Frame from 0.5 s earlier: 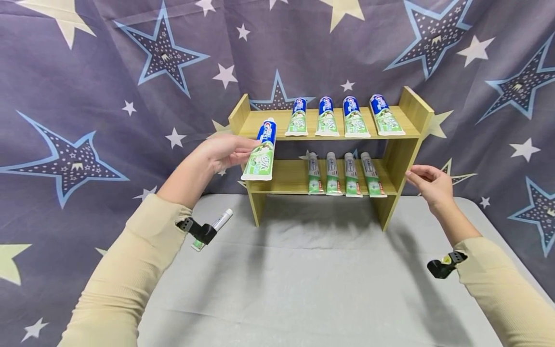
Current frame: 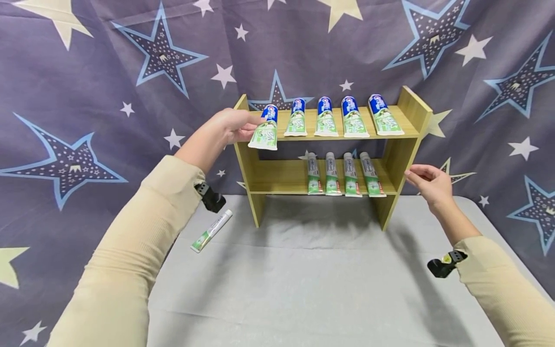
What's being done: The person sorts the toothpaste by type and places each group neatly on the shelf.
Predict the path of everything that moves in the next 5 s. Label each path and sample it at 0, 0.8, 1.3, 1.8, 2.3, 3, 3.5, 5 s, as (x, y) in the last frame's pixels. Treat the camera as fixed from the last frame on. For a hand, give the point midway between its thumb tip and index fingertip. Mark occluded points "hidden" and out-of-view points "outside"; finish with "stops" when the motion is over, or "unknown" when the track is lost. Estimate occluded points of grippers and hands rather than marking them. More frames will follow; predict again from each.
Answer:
blue and green toothpaste tube: (266, 128) (270, 119) stops
left hand: (258, 122) (255, 110) (255, 109) (261, 108) (259, 116) (243, 182) (232, 206) (212, 226)

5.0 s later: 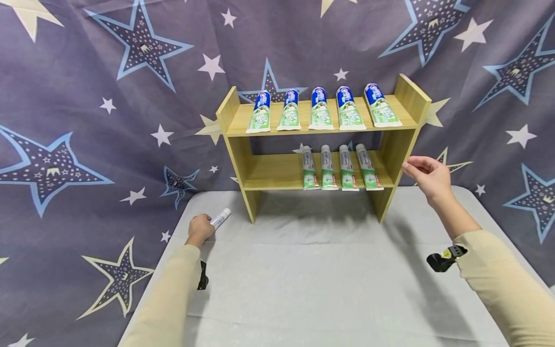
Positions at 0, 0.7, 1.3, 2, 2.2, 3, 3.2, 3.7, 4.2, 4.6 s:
white and green toothpaste tube: (212, 226) (214, 227) (214, 243) (232, 253) (237, 253) (259, 243) (262, 239) (266, 228) (270, 215) (275, 201)
left hand: (206, 224) (209, 227) (213, 237) (230, 246) (235, 245) (255, 235) (258, 231) (262, 219) (267, 207) (270, 194)

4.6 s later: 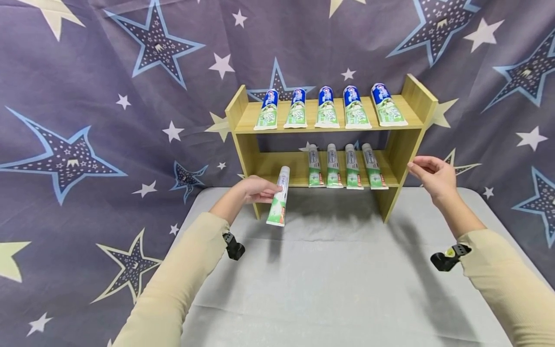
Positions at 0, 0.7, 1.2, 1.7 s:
white and green toothpaste tube: (280, 197) (287, 176) (289, 169) (293, 167)
left hand: (276, 191) (283, 171) (285, 162) (286, 163)

